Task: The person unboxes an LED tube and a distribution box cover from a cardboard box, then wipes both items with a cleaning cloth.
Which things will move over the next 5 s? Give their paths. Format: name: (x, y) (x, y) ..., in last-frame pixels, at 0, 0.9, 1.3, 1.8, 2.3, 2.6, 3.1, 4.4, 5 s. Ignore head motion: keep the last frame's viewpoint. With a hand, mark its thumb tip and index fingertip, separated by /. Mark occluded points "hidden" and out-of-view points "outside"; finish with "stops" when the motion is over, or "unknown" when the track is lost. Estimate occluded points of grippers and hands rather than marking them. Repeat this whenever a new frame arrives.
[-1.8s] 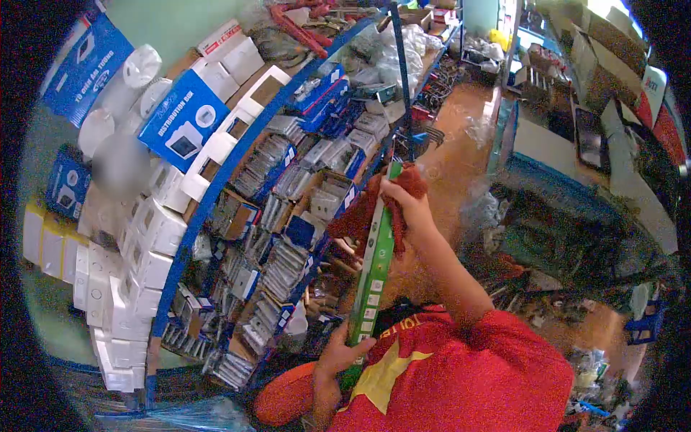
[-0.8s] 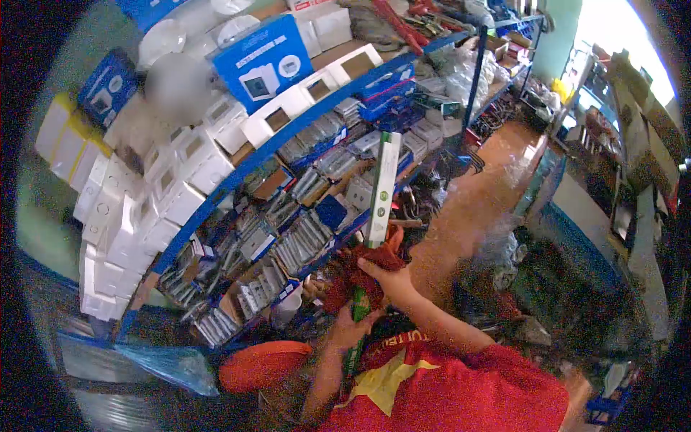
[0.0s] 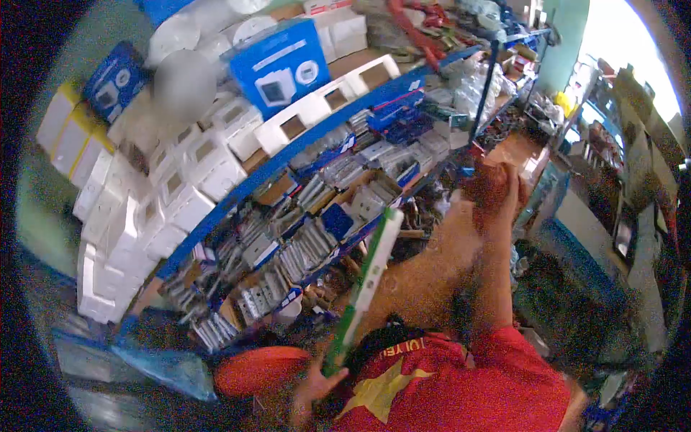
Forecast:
long green LED tube box: (362, 289) (393, 222) (420, 233) (406, 276) (441, 183) (306, 160) (179, 344) (285, 326) (260, 325)
red cleaning cloth: (486, 189) (373, 277) (406, 249) (431, 221) (382, 272) (386, 266) (400, 302) (403, 250) (397, 274)
left hand: (346, 370)/(333, 348) (362, 333)/(348, 316) (370, 348)/(357, 330) (339, 367)/(329, 348) (377, 327)/(365, 296) (306, 306)/(270, 238) (135, 331)/(146, 316) (155, 380)/(166, 366) (169, 401)/(168, 373)
right hand: (508, 165)/(494, 160) (368, 254)/(375, 243) (412, 225)/(417, 214) (447, 202)/(431, 200) (377, 282)/(379, 272) (367, 292)/(364, 259) (400, 329)/(385, 298) (404, 248)/(400, 224) (451, 242)/(401, 231)

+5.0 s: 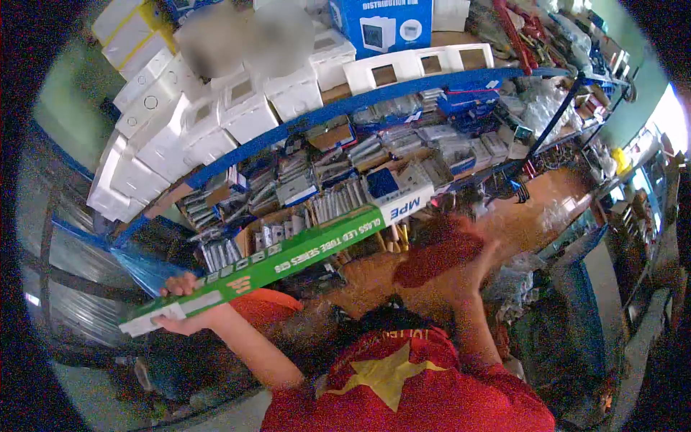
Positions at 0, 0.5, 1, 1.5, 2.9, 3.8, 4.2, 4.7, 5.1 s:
long green LED tube box: (283, 262) (343, 287) (345, 297) (267, 237) (416, 182) (425, 213) (420, 194) (477, 208) (504, 236)
red cleaning cloth: (439, 254) (415, 219) (481, 205) (429, 268) (453, 142) (497, 164) (389, 260) (487, 218) (550, 200)
left hand: (155, 318)/(164, 288) (271, 393)/(298, 335) (229, 394)/(279, 346) (260, 252)/(274, 232) (348, 303)/(340, 294) (352, 321)/(338, 314) (360, 308)/(351, 293) (372, 318)/(363, 297) (336, 291)/(350, 292)
right hand: (500, 240)/(456, 213) (415, 204)/(416, 203) (482, 188)/(480, 186) (442, 247)/(445, 241) (471, 110)/(478, 97) (492, 128)/(495, 117) (374, 252)/(389, 235) (507, 193)/(510, 176) (577, 183)/(568, 168)

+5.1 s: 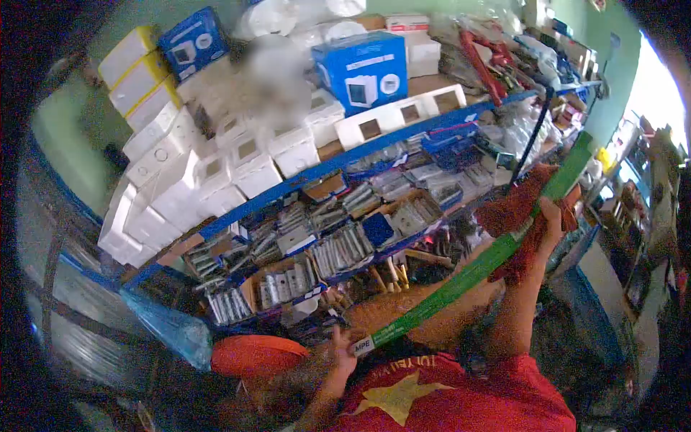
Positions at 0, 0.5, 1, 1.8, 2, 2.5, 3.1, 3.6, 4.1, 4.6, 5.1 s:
long green LED tube box: (491, 257) (457, 160) (225, 297) (229, 401) (191, 393) (96, 344) (183, 215) (259, 186) (229, 88) (54, 116) (61, 82)
red cleaning cloth: (524, 216) (399, 304) (390, 332) (384, 309) (346, 320) (363, 332) (321, 353) (346, 348) (260, 313) (274, 330) (280, 298)
left hand: (343, 330)/(357, 329) (365, 309)/(385, 302) (232, 353)/(229, 297) (197, 403)/(193, 385) (170, 397)/(166, 379) (90, 351)/(98, 338) (150, 196)/(183, 196) (202, 196)/(232, 174) (234, 295)/(195, 241) (66, 229)/(53, 217) (44, 170)/(37, 160)
right hand: (545, 196)/(536, 185) (393, 313)/(391, 295) (390, 353)/(380, 330) (377, 285)/(377, 288) (347, 301)/(336, 310) (351, 299)/(342, 305) (317, 377)/(306, 333) (332, 365)/(339, 343) (241, 323)/(255, 299) (268, 335)/(269, 312) (279, 313)/(276, 290)

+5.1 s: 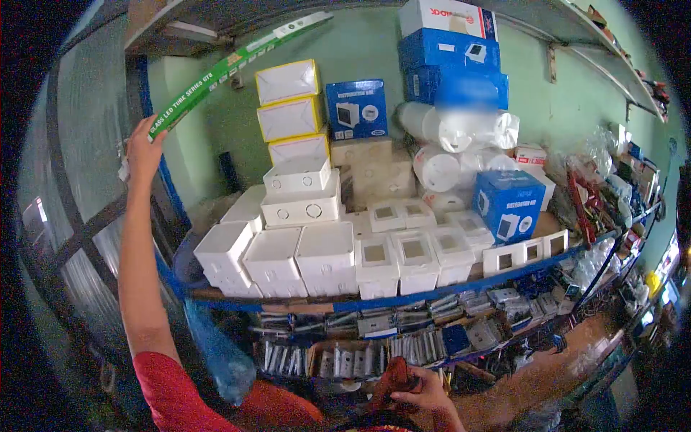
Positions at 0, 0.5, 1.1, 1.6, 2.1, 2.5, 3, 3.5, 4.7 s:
long green LED tube box: (240, 58) (287, 42) (326, 40) (338, 42) (377, 33) (392, 36) (376, 35) stops
red cleaning cloth: (395, 383) (372, 323) (380, 302) hidden hidden hidden hidden (392, 326) (483, 402)
white and yellow cardboard box: (287, 82) (287, 82) (287, 82) (287, 82) (287, 82) (287, 82) (287, 82) (289, 82) (417, 214)
left hand: (159, 131)/(154, 114) (209, 94)/(206, 78) (252, 68)/(245, 59) (284, 55)/(274, 45) (334, 32)/(331, 26) (359, 34)/(361, 29) (310, 45)/(293, 42) (278, 83)/(276, 69) (402, 233)/(383, 203)
right hand: (391, 396)/(391, 376) (373, 332)/(392, 312) (373, 305)/(385, 308) (377, 314)/(386, 314) (376, 313)/(391, 316) (379, 312)/(390, 314) (378, 307)/(387, 307) (384, 333)/(399, 323) (495, 387)/(497, 387)

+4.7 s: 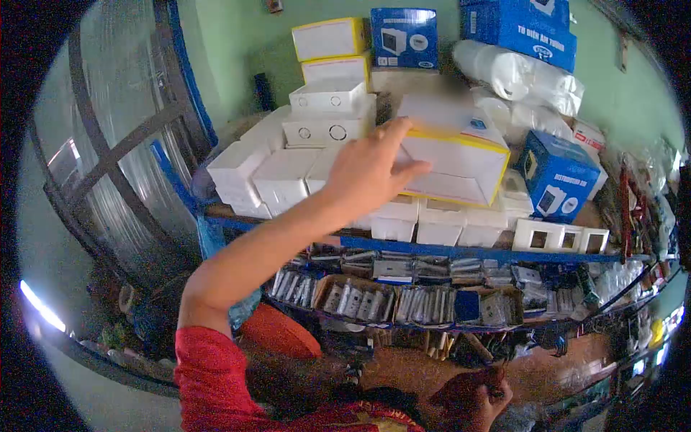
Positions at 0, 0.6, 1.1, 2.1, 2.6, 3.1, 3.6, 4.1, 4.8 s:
red cleaning cloth: (466, 393) (434, 377) (444, 359) (514, 394) (499, 386) (514, 387) (509, 389) (504, 406) (494, 393)
white and yellow cardboard box: (451, 154) (441, 166) stops
white and yellow cardboard box: (328, 39) (332, 39) (249, 16) (472, 392) (455, 394) (475, 366) (463, 365) (448, 388) (451, 383)
clear plastic bag: hidden hidden hidden hidden hidden (477, 349) (467, 355) (452, 379) (447, 363)
white distribution box: hidden hidden hidden hidden hidden (477, 351) (468, 357) (453, 381) (448, 365)
left hand: (427, 171)/(411, 132) (319, 45)/(312, 24) (225, 79)/(192, 63) (447, 413)/(507, 375) (428, 406)/(473, 375) (413, 405)/(419, 375) (417, 374)/(413, 365) (426, 345)/(429, 342) (437, 414)/(435, 398)
right hand: (484, 381)/(486, 381) (451, 373)/(453, 370) (455, 379)/(480, 325) (454, 429)/(518, 394) (449, 420)/(503, 387) (465, 401)/(519, 382) (459, 406)/(517, 385) (447, 428)/(501, 405) (445, 413)/(499, 393)

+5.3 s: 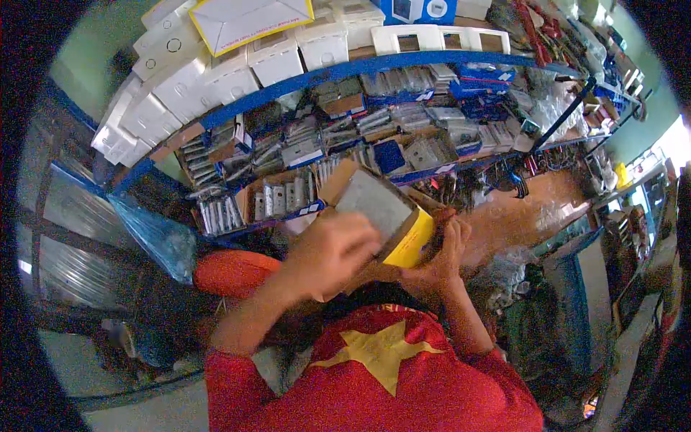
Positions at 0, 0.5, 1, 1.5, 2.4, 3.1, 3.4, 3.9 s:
red cleaning cloth: (443, 225) (441, 226) (437, 228) (443, 214) (374, 210) (379, 205) (361, 219) (340, 235)
white and yellow cardboard box: (387, 221) (389, 229) (381, 227) (377, 209) (335, 224) (334, 219) (330, 213) (330, 182)
clear plastic bag: (370, 203) (369, 198) (353, 204) (337, 188) (258, 179) (135, 216) (228, 242) (257, 306)
white distribution box: (374, 205) (380, 210) (368, 218) (371, 203) (315, 214) (256, 220) (257, 230) (258, 239)
left hand: (373, 253)/(377, 232) (342, 213)/(348, 208) (334, 238)/(335, 212) (308, 216)/(291, 204) (218, 167)/(218, 152) (64, 215)/(61, 215) (168, 241)/(162, 240) (244, 342)/(240, 342)
right hand: (398, 264)/(446, 220) (399, 269)/(442, 222) (392, 267)/(439, 223) (389, 252)/(441, 213) (348, 262)/(374, 202) (359, 225)/(378, 189) (338, 228)/(338, 223) (353, 190)/(345, 186)

